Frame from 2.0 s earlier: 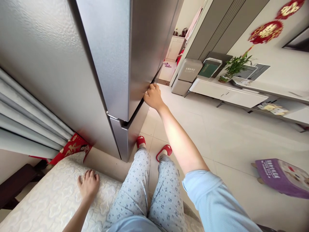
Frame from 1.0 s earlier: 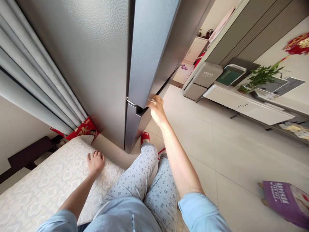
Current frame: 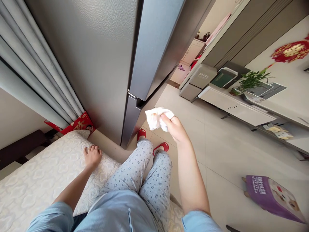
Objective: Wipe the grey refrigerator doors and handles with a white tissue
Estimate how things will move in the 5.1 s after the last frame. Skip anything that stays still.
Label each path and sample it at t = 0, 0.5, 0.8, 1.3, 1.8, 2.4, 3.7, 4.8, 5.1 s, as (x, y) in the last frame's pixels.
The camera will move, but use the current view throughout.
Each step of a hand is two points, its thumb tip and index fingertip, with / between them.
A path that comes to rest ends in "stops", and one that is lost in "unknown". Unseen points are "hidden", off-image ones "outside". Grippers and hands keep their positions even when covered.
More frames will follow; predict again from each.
white tissue: (157, 119) (159, 102) (154, 103) (157, 102) (161, 102) hidden (147, 107) (139, 131) (148, 122)
right hand: (160, 113)/(157, 116) (161, 104)/(153, 99) (152, 102)/(151, 106) (150, 101)/(149, 101) (155, 99)/(152, 98) (155, 101)/(151, 103) (141, 104)/(141, 107) (143, 117)/(144, 124) (154, 111)/(153, 115)

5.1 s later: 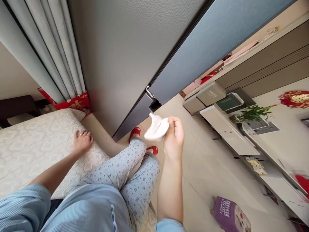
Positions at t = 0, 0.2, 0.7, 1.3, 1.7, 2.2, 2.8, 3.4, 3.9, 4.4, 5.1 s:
white tissue: (156, 128) (173, 112) (132, 143) (178, 117) (167, 110) (162, 124) (174, 108) hidden hidden (174, 105) (171, 108)
right hand: (169, 119)/(164, 122) (183, 119)/(180, 119) (143, 127)/(141, 129) (180, 113)/(184, 111) (164, 110)/(164, 110) (162, 123)/(160, 121) (170, 103)/(169, 104) (170, 100)/(170, 106) (168, 100)/(166, 105) (167, 100)/(167, 103) (165, 104)/(166, 108)

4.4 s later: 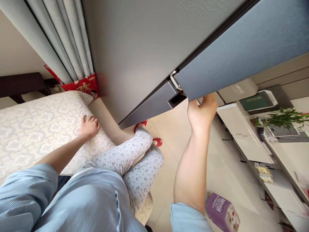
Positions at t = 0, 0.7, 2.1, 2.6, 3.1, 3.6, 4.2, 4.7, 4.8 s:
white tissue: (200, 101) (195, 103) (184, 102) (185, 103) (185, 107) (189, 115) (146, 132) (162, 153) (160, 153)
left hand: (98, 122)/(98, 124) (99, 122)/(98, 125) (99, 122)/(98, 124) (99, 122)/(99, 124) (99, 122)/(99, 123) (99, 122)/(98, 123) (99, 122)/(99, 122) (101, 127)/(102, 125) (108, 122)/(109, 118)
right hand: (192, 93)/(191, 97) (188, 97)/(188, 103) (194, 102)/(187, 105) (198, 102)/(191, 107) (192, 109)/(190, 106) (196, 119)/(193, 115) (155, 127)/(151, 126) (174, 152)/(170, 153) (173, 153)/(168, 153)

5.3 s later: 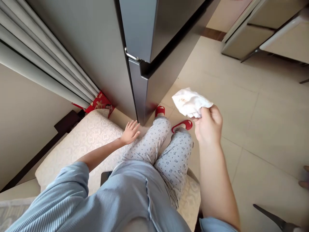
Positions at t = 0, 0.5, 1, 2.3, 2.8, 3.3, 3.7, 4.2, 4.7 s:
white tissue: (190, 103) (185, 38) hidden hidden (169, 67) (148, 70) (151, 70) (159, 70) (162, 69)
left hand: (140, 138)/(145, 132) (117, 127)/(118, 122) (107, 123)/(108, 122) stops
right hand: (199, 105)/(199, 105) (191, 43)/(194, 45) (166, 54)/(168, 61) unknown

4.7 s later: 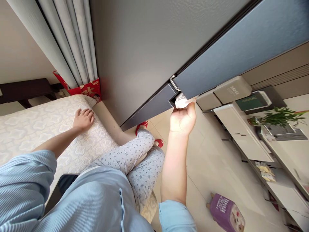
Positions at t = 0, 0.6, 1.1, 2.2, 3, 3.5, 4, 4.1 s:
white tissue: (182, 101) (134, 115) (151, 133) (203, 106) (216, 98) hidden hidden hidden
left hand: (93, 116)/(94, 114) (93, 116)/(94, 114) (92, 147)/(99, 142) (98, 143)/(107, 140) stops
right hand: (191, 100)/(182, 97) (139, 127)/(135, 126) (157, 134)/(153, 132) (206, 115)/(215, 115) (205, 103)/(229, 93) (194, 91)/(194, 95) (188, 88)/(188, 93) (188, 90)/(189, 94)

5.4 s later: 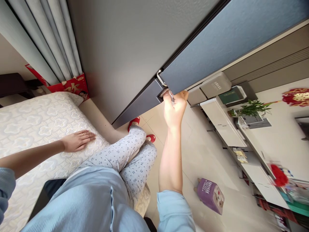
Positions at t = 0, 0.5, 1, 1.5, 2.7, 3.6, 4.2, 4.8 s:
white tissue: (171, 96) (165, 93) (166, 93) (166, 98) (182, 110) (159, 120) (181, 94) (180, 91)
right hand: (166, 92)/(163, 98) (170, 92)/(161, 95) (176, 92)/(164, 96) (169, 104)/(161, 100) (179, 111)/(179, 108) (163, 124)/(156, 117) (178, 90)/(174, 91) (176, 86)/(175, 87)

